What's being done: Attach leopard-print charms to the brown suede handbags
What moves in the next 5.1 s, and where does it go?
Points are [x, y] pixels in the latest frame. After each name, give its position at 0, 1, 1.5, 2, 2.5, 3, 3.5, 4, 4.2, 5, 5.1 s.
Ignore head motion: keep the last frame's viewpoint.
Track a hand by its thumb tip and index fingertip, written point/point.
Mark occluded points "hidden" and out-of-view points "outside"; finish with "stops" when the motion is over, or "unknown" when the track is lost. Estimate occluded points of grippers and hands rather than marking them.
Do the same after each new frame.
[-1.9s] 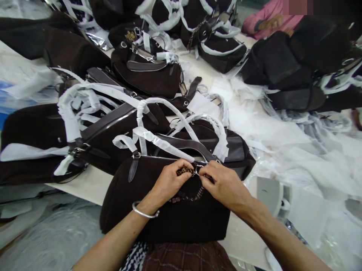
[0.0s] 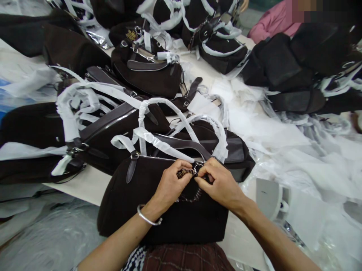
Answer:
left hand: [190, 173]/[192, 168] [190, 173]/[192, 169] [191, 172]/[192, 170] [188, 171]/[191, 174] [187, 170]/[189, 174] [181, 162]/[184, 167] [189, 167]/[191, 165] [188, 165]/[194, 155] [190, 165]/[197, 158] stops
right hand: [200, 177]/[202, 179] [202, 176]/[199, 180] [199, 175]/[196, 179] [197, 173]/[195, 173] [197, 169]/[195, 164] [199, 164]/[196, 165] [198, 163]/[197, 165] [200, 165]/[199, 167] [200, 166]/[197, 168] [199, 165]/[200, 163] [199, 165]/[200, 163]

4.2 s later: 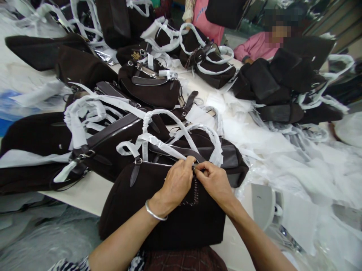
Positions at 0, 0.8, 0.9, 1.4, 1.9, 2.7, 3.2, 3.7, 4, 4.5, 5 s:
leopard-print charm with braided cord: [193, 190] [194, 191] [194, 191] [195, 191] [194, 190] [194, 185] [194, 183] [195, 184] [195, 184] [195, 186] [194, 187]
left hand: [189, 169]/[195, 163] [190, 169]/[195, 164] [190, 169]/[195, 165] [192, 167]/[195, 165] [193, 166]/[195, 164] [195, 158]/[196, 164] [194, 158]/[193, 164] [196, 164]/[196, 168] [197, 166]/[198, 171] [198, 169]/[199, 174] [197, 169]/[199, 175]
right hand: [198, 171]/[196, 172] [197, 169]/[199, 168] [197, 169]/[199, 167] [198, 168]/[199, 167] [201, 166]/[202, 162] [208, 170]/[205, 169] [220, 171]/[219, 174] [203, 166]/[202, 166] [202, 168]/[200, 165] [201, 169]/[202, 169] [200, 170]/[200, 170]

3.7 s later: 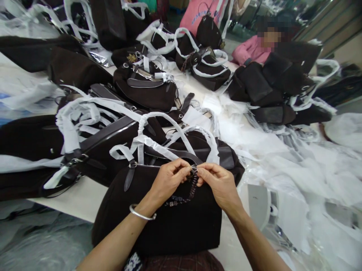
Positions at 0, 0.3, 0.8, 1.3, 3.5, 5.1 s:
brown suede handbag: [158, 210] [158, 210] [158, 210] [158, 211] hidden [235, 81]
leopard-print charm with braided cord: [191, 187] [192, 188] [193, 189] [191, 191] [236, 77] [236, 77]
left hand: [191, 167]/[192, 171] [192, 169]/[194, 174] [193, 172]/[195, 177] [192, 172]/[194, 178] [160, 122]/[157, 110] [163, 180]/[159, 162]

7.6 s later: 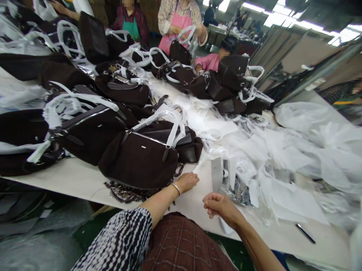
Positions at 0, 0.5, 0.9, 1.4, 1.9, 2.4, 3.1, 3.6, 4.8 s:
leopard-print charm with braided cord: hidden hidden hidden hidden hidden [161, 165] [138, 168] [144, 170] [136, 165]
left hand: [195, 183]/[195, 182] [197, 198]/[203, 187] [183, 195]/[187, 208] [184, 203]/[186, 210] [164, 199]/[167, 195] [158, 157]/[160, 157] [134, 162]/[138, 159] [133, 157]/[139, 162] [137, 154]/[141, 158]
right hand: [204, 206]/[206, 206] [197, 202]/[201, 208] [190, 201]/[189, 201] [180, 191]/[182, 194] [212, 178]/[212, 181] [200, 181]/[201, 180] [142, 179]/[145, 173] [149, 166]/[148, 169] [143, 156]/[142, 164]

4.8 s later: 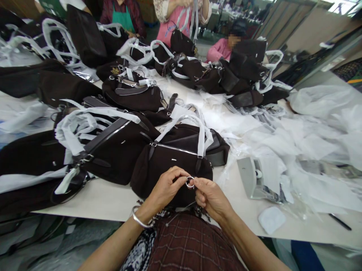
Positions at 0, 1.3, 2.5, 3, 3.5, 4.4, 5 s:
leopard-print charm with braided cord: [189, 190] [189, 184] [188, 182] [196, 188] [194, 181] [195, 185] [205, 179]
left hand: [187, 177]/[192, 180] [191, 167]/[190, 171] [190, 167]/[191, 169] [199, 174]/[200, 176] [200, 168]/[198, 171] [196, 168]/[198, 171] [199, 158]/[199, 156]
right hand: [195, 178]/[191, 185] [194, 179]/[190, 179] [197, 172]/[193, 176] [205, 173]/[201, 174] [201, 176]/[197, 174] [200, 177]/[200, 178] [208, 166]/[206, 170]

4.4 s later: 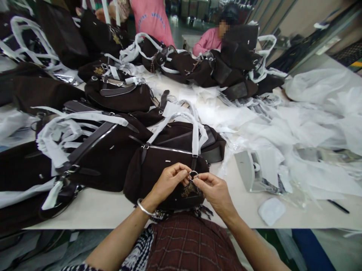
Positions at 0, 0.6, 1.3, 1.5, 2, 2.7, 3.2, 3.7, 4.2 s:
leopard-print charm with braided cord: [189, 188] [200, 180] [200, 171] [200, 172] [204, 175] [193, 180] [190, 181] [186, 181] [185, 177]
left hand: [189, 171]/[191, 173] [193, 158]/[193, 156] [198, 152]/[196, 154] [197, 155]/[195, 156] [196, 159]/[194, 160] [191, 171]/[194, 171] [194, 170]/[193, 172] [192, 168]/[189, 168] [189, 166]/[189, 167]
right hand: [194, 179]/[195, 180] [202, 166]/[201, 170] [201, 158]/[203, 162] [200, 159]/[202, 163] [197, 163]/[200, 165] [196, 171]/[194, 172] [196, 173]/[192, 174] [199, 173]/[198, 174] [195, 169]/[195, 169]

